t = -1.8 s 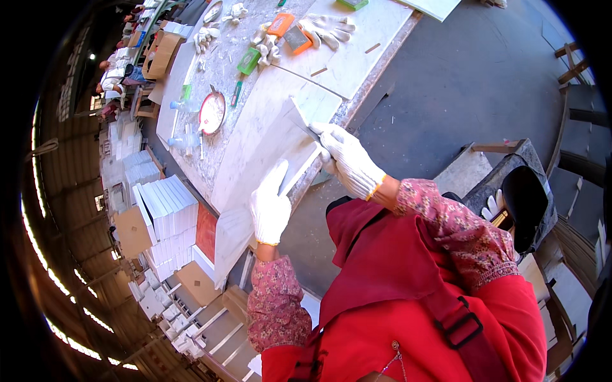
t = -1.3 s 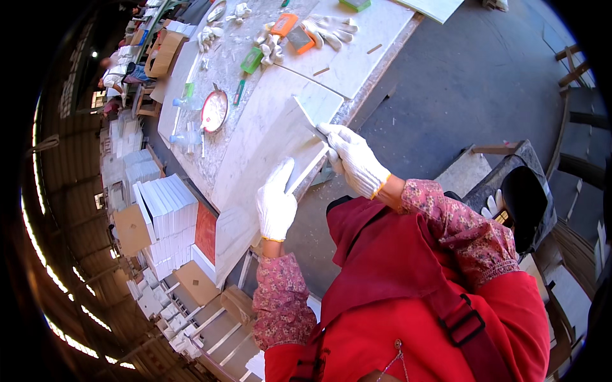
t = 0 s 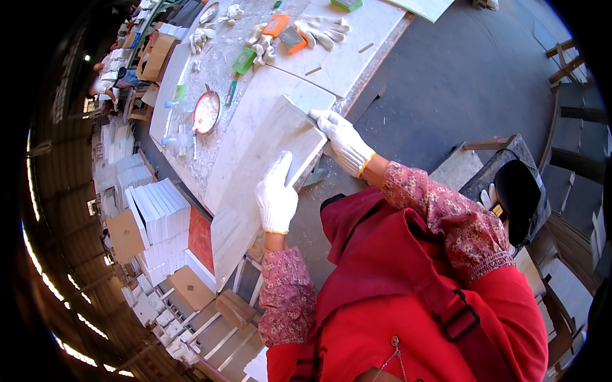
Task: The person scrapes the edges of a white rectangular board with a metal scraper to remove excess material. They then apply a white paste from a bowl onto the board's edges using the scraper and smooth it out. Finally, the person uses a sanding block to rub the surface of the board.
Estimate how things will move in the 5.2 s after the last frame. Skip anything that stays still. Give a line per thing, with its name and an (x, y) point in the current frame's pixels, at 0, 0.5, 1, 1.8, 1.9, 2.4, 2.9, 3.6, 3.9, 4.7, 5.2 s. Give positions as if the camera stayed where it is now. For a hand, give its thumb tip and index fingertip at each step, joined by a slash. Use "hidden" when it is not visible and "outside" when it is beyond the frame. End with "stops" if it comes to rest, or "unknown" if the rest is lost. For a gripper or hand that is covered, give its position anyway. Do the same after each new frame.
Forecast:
white rectangular marble board: (258, 181) (258, 183) (263, 187) (264, 190) (266, 188) (266, 185) (264, 179) (262, 180) (252, 179) (257, 181) (278, 177)
flat metal scraper blade: (313, 120) (319, 129) (328, 141) (352, 153) (341, 142) (330, 144) (317, 133) (358, 143) (401, 127) (329, 181) (333, 155)
left hand: (284, 182)/(285, 154) (287, 185)/(288, 158) (292, 192)/(294, 164) (296, 196)/(298, 167) (296, 197)/(298, 168) (298, 193)/(300, 163) (287, 194)/(291, 165) (280, 197)/(285, 166) (245, 205)/(251, 167) (273, 198)/(282, 166) (337, 166)/(325, 143)
right hand: (318, 119)/(308, 115) (329, 131)/(320, 128) (343, 149)/(333, 144) (365, 157)/(357, 152) (355, 145)/(346, 142) (346, 148)/(337, 144) (325, 129)/(316, 130) (378, 149)/(374, 134) (410, 131)/(411, 131) (344, 193)/(343, 196) (334, 155)/(334, 162)

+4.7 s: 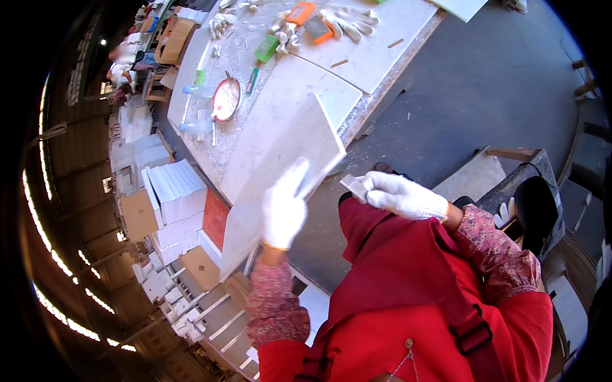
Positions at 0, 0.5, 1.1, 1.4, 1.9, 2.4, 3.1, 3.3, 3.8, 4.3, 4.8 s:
white rectangular marble board: (277, 177) (298, 170) (313, 163) (310, 146) (289, 129) (214, 130) (264, 158) (249, 162) (267, 148) stops
flat metal scraper blade: (352, 184) (358, 153) (359, 143) (364, 128) (338, 113) (201, 81) (231, 129) (234, 126) (249, 100) (253, 95) (252, 95)
left hand: (293, 195)/(304, 163) (360, 163)/(349, 139) (289, 146)/(264, 140) (274, 144)/(269, 138) (245, 148)/(243, 151) (218, 195)/(222, 185) (285, 185)/(300, 184) (260, 198)/(263, 204) (233, 140)/(243, 142) (241, 136)/(252, 145) (243, 136)/(253, 145)
right hand: (367, 198)/(365, 200) (358, 153)/(357, 160) (357, 151)/(359, 156) (350, 147)/(356, 146) (341, 119)/(342, 122) (208, 82)/(209, 77) (230, 122)/(232, 123) (233, 120)/(236, 120) (247, 102)/(252, 101) (246, 90)/(251, 88) (247, 91)/(250, 90)

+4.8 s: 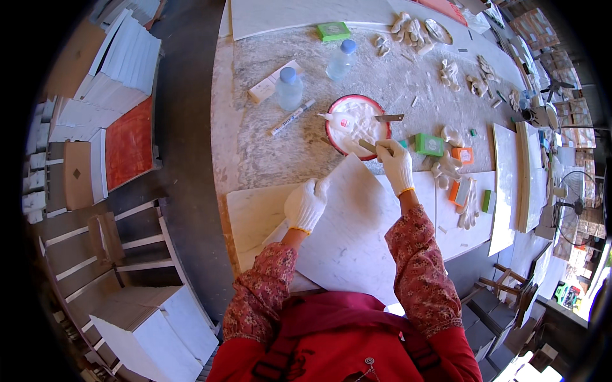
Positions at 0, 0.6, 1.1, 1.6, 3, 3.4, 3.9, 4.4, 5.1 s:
small white glue bottle with red label: (341, 121) (341, 121) (341, 121) (341, 121) (371, 164) (371, 164) (370, 162) (372, 153) (349, 109)
right hand: (380, 148)/(377, 145) (384, 157)/(380, 152) (382, 158)/(379, 153) (377, 155)/(376, 152) (370, 169)/(374, 159) (367, 168)/(373, 158) (368, 167)/(371, 157) (372, 160)/(378, 150) (390, 154)/(401, 140)

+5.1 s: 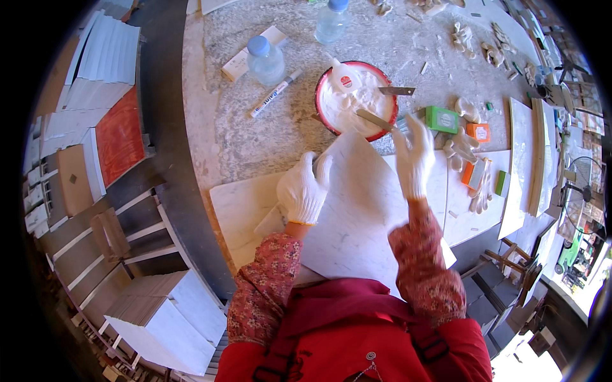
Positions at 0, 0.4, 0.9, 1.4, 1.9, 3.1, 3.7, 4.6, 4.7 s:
white rectangular marble board: (352, 218) (369, 219) (384, 220) (376, 258) (367, 259) (350, 310) (348, 308) (415, 278) (419, 283)
flat metal scraper blade: (376, 120) (376, 120) (376, 120) (376, 120) (376, 120) (375, 108) (360, 116) hidden hidden
left hand: (327, 158)/(314, 162) (331, 152)/(316, 163) (331, 133)/(311, 149) (276, 283)/(283, 289) (246, 283)/(255, 288) (264, 292)/(266, 289) (268, 292)/(267, 286) (213, 265)/(207, 248) (217, 275)/(209, 258)
right hand: (396, 132)/(409, 115) (446, 264)/(436, 258) (463, 247)/(451, 243) (484, 265)/(476, 249) (478, 266)/(471, 269) (383, 106)/(387, 104) (368, 111)/(368, 110) (260, 319)/(258, 310) (260, 325)/(256, 315)

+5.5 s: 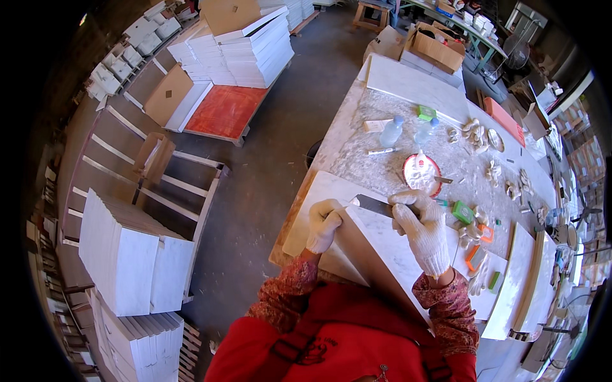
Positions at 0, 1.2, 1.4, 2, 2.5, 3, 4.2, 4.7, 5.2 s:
white rectangular marble board: (381, 267) (380, 264) (378, 263) (374, 262) (424, 322) (423, 334) (382, 265) stops
flat metal scraper blade: (375, 205) (371, 206) (366, 209) (427, 178) hidden hidden hidden hidden hidden
small white glue bottle with red label: (421, 161) (421, 161) (421, 161) (421, 161) (408, 158) (415, 161) (394, 213) (389, 214) (389, 214)
left hand: (337, 212)/(341, 220) (340, 216)/(343, 219) (341, 215)/(342, 220) (337, 219)/(337, 221) (315, 203)/(320, 204) (316, 203)/(319, 205) (344, 214)/(342, 219) stops
right hand: (396, 206)/(390, 202) (395, 207)/(389, 203) (390, 208)/(384, 205) (432, 183)/(431, 183) (412, 162)/(420, 164) (410, 153)/(415, 164) (405, 210)/(398, 194) (402, 207)/(393, 195) (403, 203)/(393, 193)

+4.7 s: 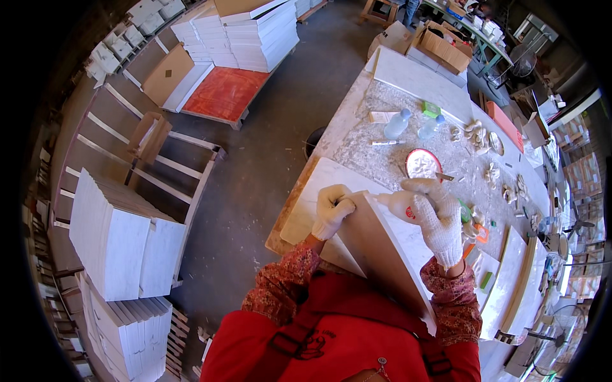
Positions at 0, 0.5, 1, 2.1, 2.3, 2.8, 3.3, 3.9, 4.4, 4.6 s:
white rectangular marble board: (384, 256) (385, 253) (386, 254) (374, 263) (370, 249) (413, 317) (427, 311) (421, 313) (391, 279) (385, 278)
small white glue bottle with red label: (402, 205) (400, 205) (401, 204) (425, 159) (431, 171) (422, 162) stops
left hand: (351, 204)/(350, 207) (352, 203)/(350, 207) (354, 203)/(351, 207) (339, 210)/(337, 212) (338, 200)/(342, 205) (368, 185)/(367, 188) (388, 191)/(385, 192) (394, 198)/(388, 190) (439, 274)/(423, 265) (433, 275)/(415, 268)
right hand: (415, 199)/(405, 186) (415, 195)/(406, 184) (417, 192)/(408, 182) (419, 160)/(416, 160) (420, 170)/(422, 169) (398, 171)/(400, 162) (408, 284)/(417, 274) (423, 282)/(428, 289) (413, 297)/(414, 291) (407, 293)/(408, 287)

